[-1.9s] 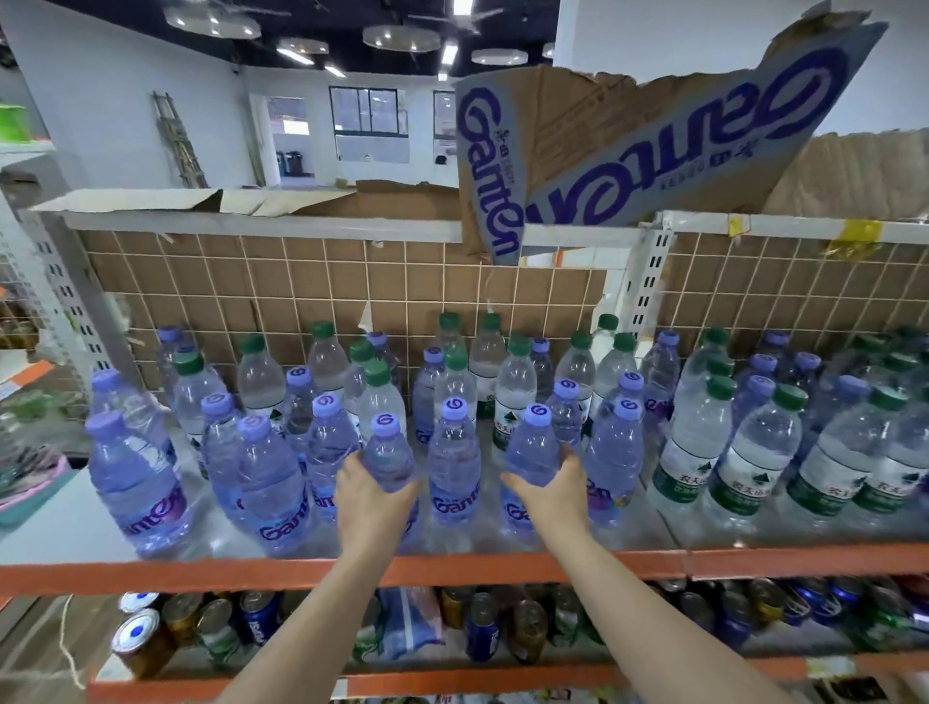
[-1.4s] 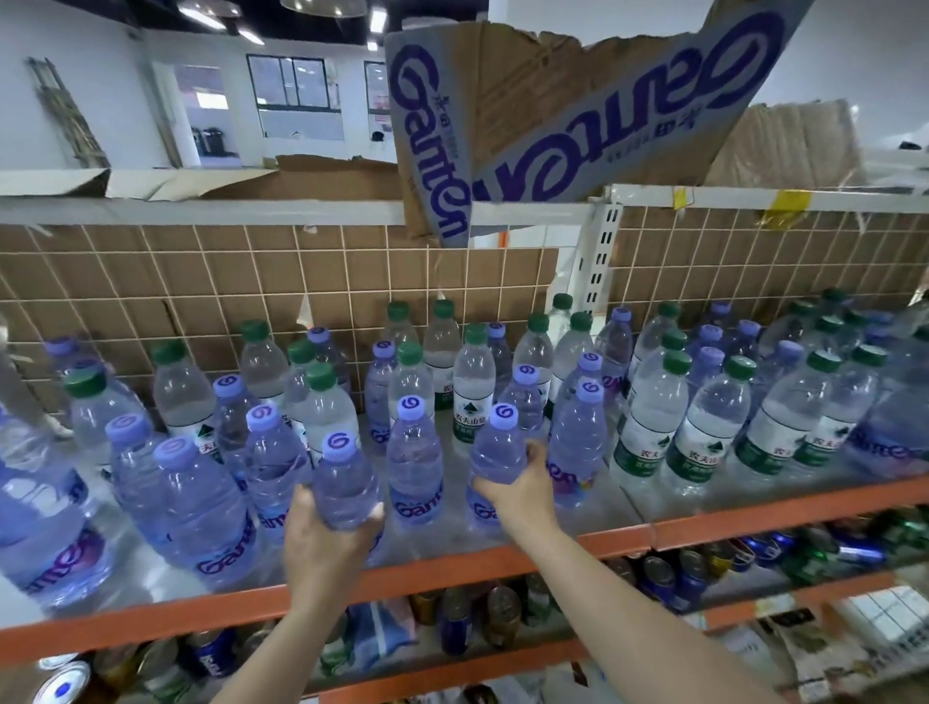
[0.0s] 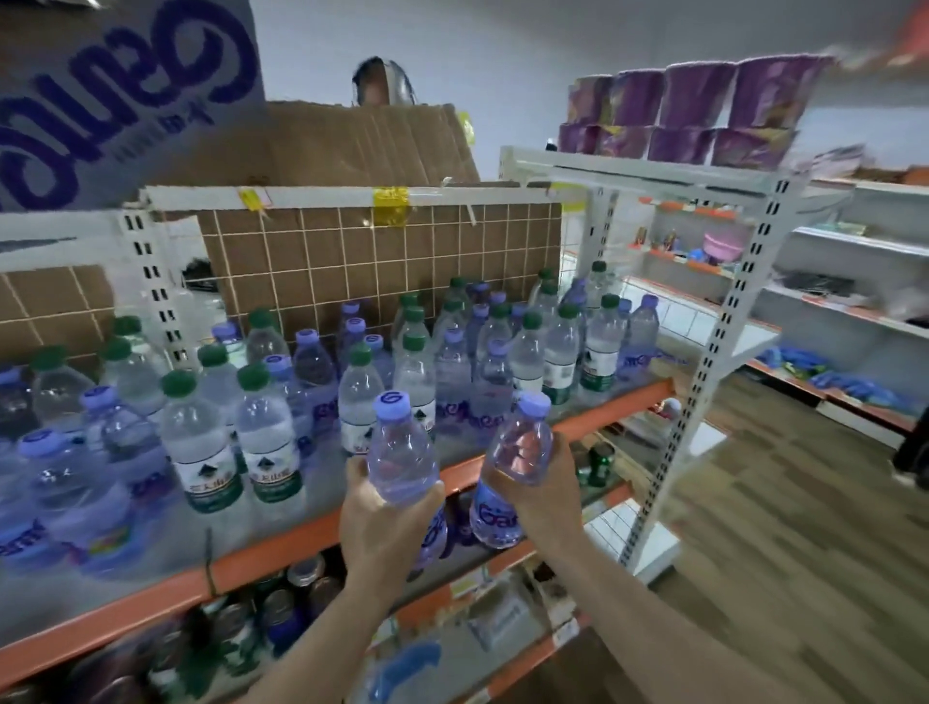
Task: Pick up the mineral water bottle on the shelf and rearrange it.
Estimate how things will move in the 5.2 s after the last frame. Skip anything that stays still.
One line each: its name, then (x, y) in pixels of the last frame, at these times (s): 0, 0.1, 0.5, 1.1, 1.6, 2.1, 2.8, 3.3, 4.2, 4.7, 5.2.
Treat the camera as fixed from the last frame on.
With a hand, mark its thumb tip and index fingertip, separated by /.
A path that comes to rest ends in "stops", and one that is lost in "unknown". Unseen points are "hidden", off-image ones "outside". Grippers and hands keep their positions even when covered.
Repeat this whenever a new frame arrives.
purple-capped Ganten water bottle: (405, 472) (429, 460) (495, 415) (575, 388) (602, 370) (620, 360) (625, 355) (620, 355) (608, 348) (591, 352) (602, 347)
purple-capped Ganten water bottle: (512, 467) (529, 458) (578, 407) (635, 373) (666, 342) (663, 342) (644, 338) (650, 330) stops
green-capped Nongfu Spring water bottle: (601, 345) (601, 345) (601, 345) (601, 345) (601, 345) (601, 345) (601, 345) (601, 345) (652, 336) (657, 360) (644, 364)
left hand: (440, 488)/(401, 468) (464, 478)/(431, 462) (525, 422)/(514, 423) (595, 409)/(572, 385) (626, 383)/(596, 363) (647, 370)/(611, 358) (652, 365)/(618, 356) (644, 367)/(619, 355) (627, 364)/(614, 347) (613, 360)/(588, 350) (596, 369)/(581, 356)
right hand: (478, 470)/(525, 439) (497, 456)/(538, 431) (549, 409)/(584, 392) (612, 375)/(646, 357) (650, 337)/(671, 331) (650, 342)/(670, 333) (630, 337)/(647, 324) (637, 316)/(634, 309) (641, 327)/(658, 304) (647, 344)/(658, 322) (633, 350)/(644, 328)

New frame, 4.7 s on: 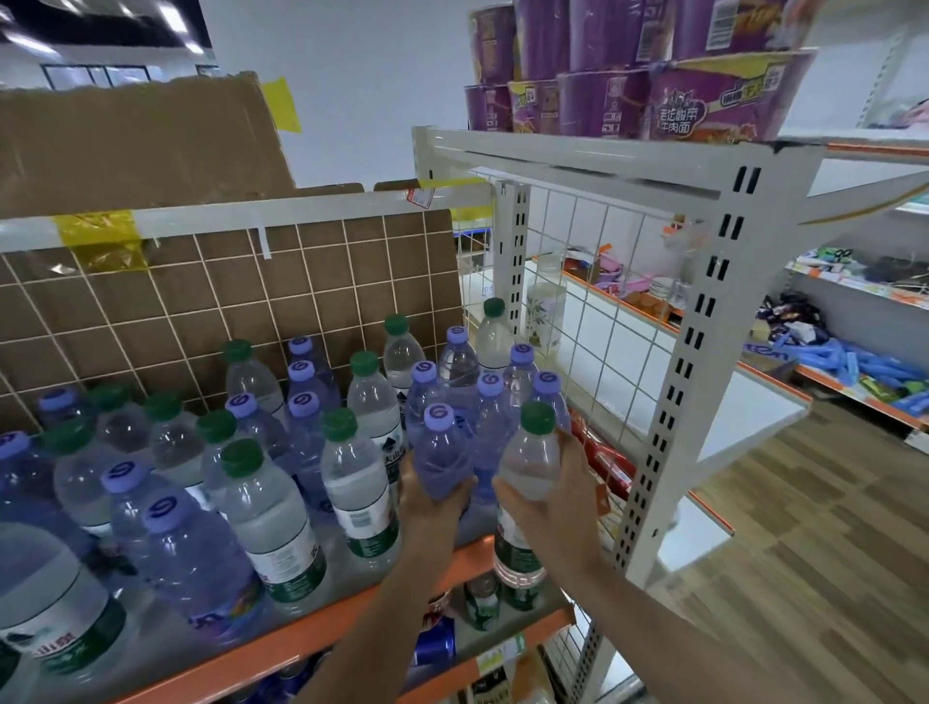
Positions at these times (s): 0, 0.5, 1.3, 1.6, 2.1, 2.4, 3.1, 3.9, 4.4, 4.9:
green-capped Nongfu Spring water bottle: (527, 496) (504, 502) (429, 510) (283, 548) outside outside outside outside outside outside
green-capped Nongfu Spring water bottle: (357, 485) (357, 485) (347, 508) (158, 582) outside outside hidden outside outside outside
left hand: (472, 479)/(439, 457) (413, 512)/(392, 488) (393, 521)/(350, 495) (220, 605)/(155, 569) outside unknown
right hand: (492, 479)/(534, 427) (466, 490)/(512, 435) (385, 508)/(414, 443) (220, 559)/(256, 465) outside outside outside outside outside outside

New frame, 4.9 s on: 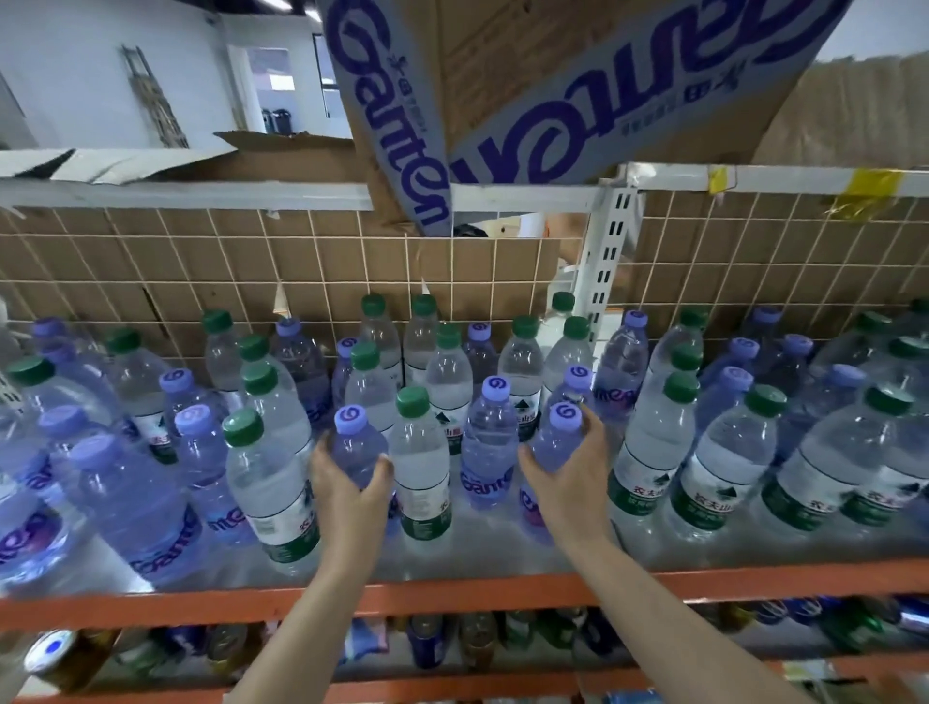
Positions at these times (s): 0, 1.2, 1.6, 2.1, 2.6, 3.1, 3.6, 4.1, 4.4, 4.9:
purple-capped Ganten water bottle: (360, 462) (469, 539) (741, 576) outside outside outside outside outside outside outside
purple-capped water bottle with colorful label: (553, 464) (632, 504) (796, 532) outside outside outside outside stops
left hand: (385, 452)/(333, 424) (508, 513)/(454, 497) (765, 576)/(684, 501) outside outside outside outside outside outside outside
right hand: (521, 446)/(575, 407) (620, 511)/(658, 466) (805, 533)/(843, 484) outside outside outside outside outside outside outside

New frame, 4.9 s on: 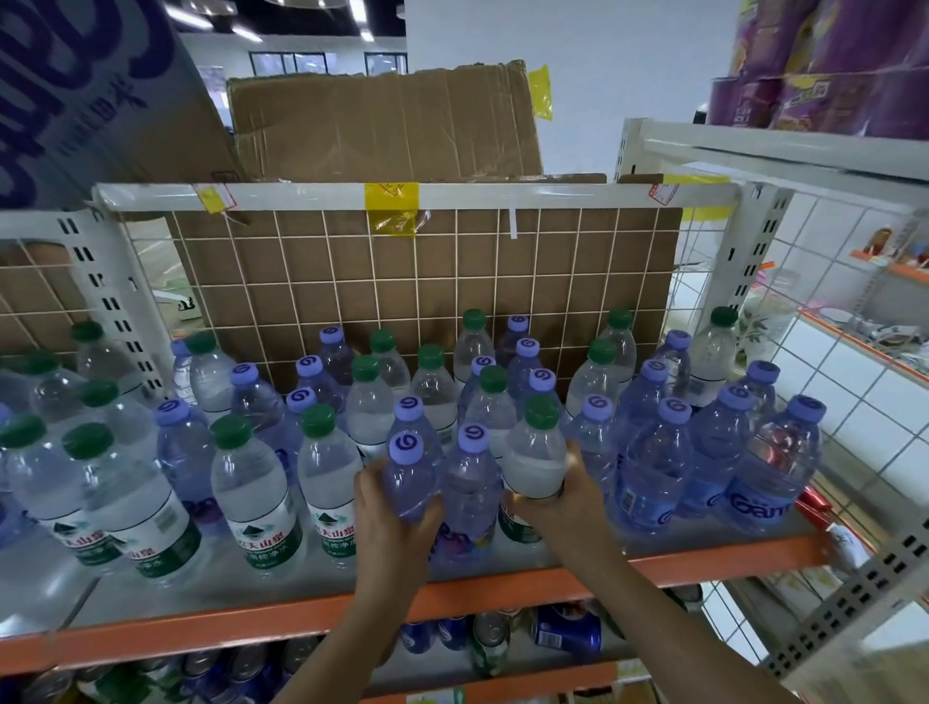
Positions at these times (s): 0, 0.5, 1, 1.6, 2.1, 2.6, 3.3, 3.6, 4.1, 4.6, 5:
purple-capped Ganten water bottle: (411, 491) (402, 491) (344, 487) stops
green-capped Nongfu Spring water bottle: (533, 467) (527, 490) (525, 515) (463, 536) (412, 516) (403, 533) (389, 520) (381, 517) (376, 517) (201, 563) outside
green-capped Nongfu Spring water bottle: (330, 482) (330, 482) (330, 468) (304, 495) (278, 539) (283, 533) (305, 525) (302, 528) (265, 546) (29, 610) outside
left hand: (437, 495)/(402, 458) (433, 488)/(363, 448) (348, 455)/(299, 427) (330, 465)/(295, 447) (302, 499)/(263, 475) (303, 493)/(268, 472) (329, 491)/(291, 466) (326, 496)/(288, 470) (282, 508)/(249, 481) (25, 565)/outside outside
right hand: (509, 501)/(534, 460) (499, 520)/(530, 476) (494, 535)/(529, 498) (433, 573)/(458, 519) (377, 550)/(405, 499) (367, 568)/(397, 507) (350, 551)/(385, 483) (346, 551)/(377, 489) (341, 547)/(381, 480) (169, 598)/(203, 546) outside

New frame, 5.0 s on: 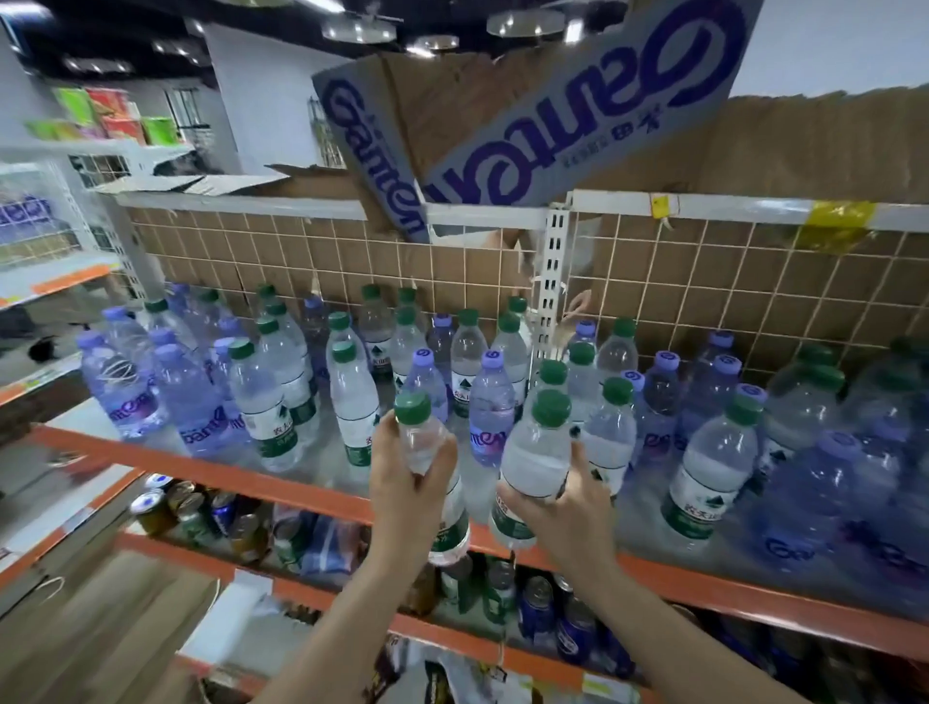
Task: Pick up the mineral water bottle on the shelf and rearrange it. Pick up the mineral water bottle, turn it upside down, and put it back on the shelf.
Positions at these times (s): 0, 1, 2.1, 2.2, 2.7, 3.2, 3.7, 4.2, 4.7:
green-capped Nongfu Spring water bottle: (533, 467) (449, 410) stops
green-capped Nongfu Spring water bottle: (428, 476) (405, 413) (398, 420) stops
purple-capped Ganten water bottle: (427, 386) (427, 386) (434, 381) (435, 381) (427, 341) (496, 212) (696, 263) (680, 337) (669, 372)
purple-capped Ganten water bottle: (492, 409) (492, 409) (486, 401) (483, 399) (470, 355) (569, 245) (818, 248) (835, 329) (837, 380)
left hand: (452, 432)/(427, 416) (421, 391)/(411, 369) (422, 367)/(422, 368) (423, 370)/(422, 366) (431, 296)/(417, 303) (493, 136)/(477, 140) (715, 201)/(688, 205) (712, 299)/(684, 301) (690, 351)/(670, 343)
right hand: (495, 488)/(536, 448) (424, 427)/(450, 401) (486, 372)/(491, 367) (494, 375)/(483, 375) (473, 315)/(482, 318) (620, 178)/(620, 189) (841, 184)/(855, 191) (822, 283)/(840, 285) (833, 364)/(836, 364)

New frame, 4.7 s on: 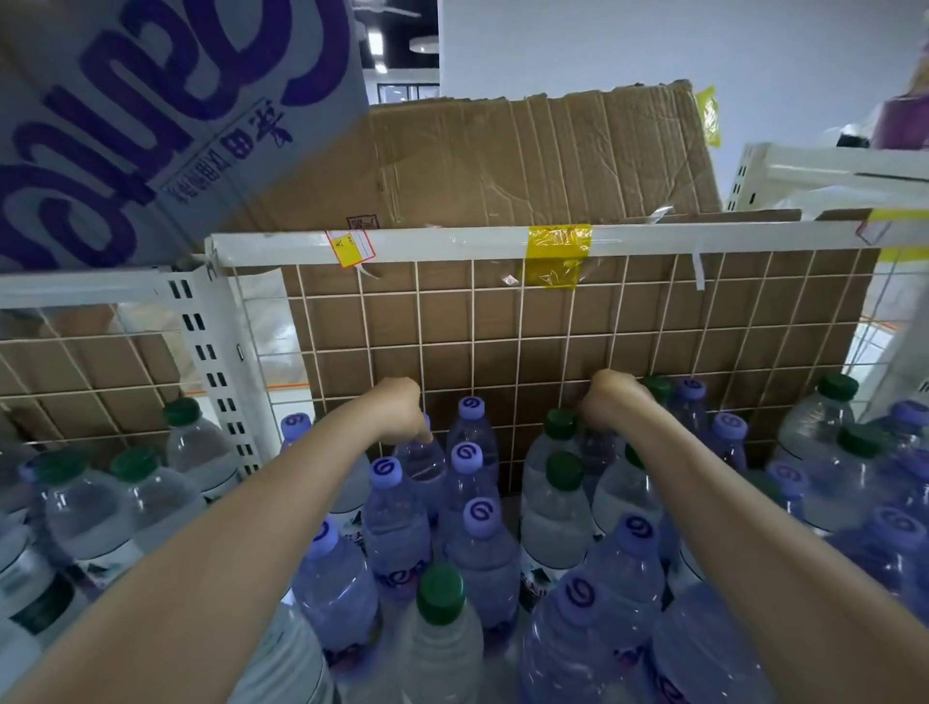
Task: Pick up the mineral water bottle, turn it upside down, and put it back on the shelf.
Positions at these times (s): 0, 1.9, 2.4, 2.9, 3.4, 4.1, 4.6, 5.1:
green-capped Nongfu Spring water bottle: (550, 453) hidden hidden outside outside outside stops
green-capped Nongfu Spring water bottle: (626, 491) hidden hidden outside (4, 571) outside stops
purple-capped water bottle with colorful label: (34, 502) (34, 502) (34, 502) (34, 502) (34, 502) (34, 502) (30, 507) outside

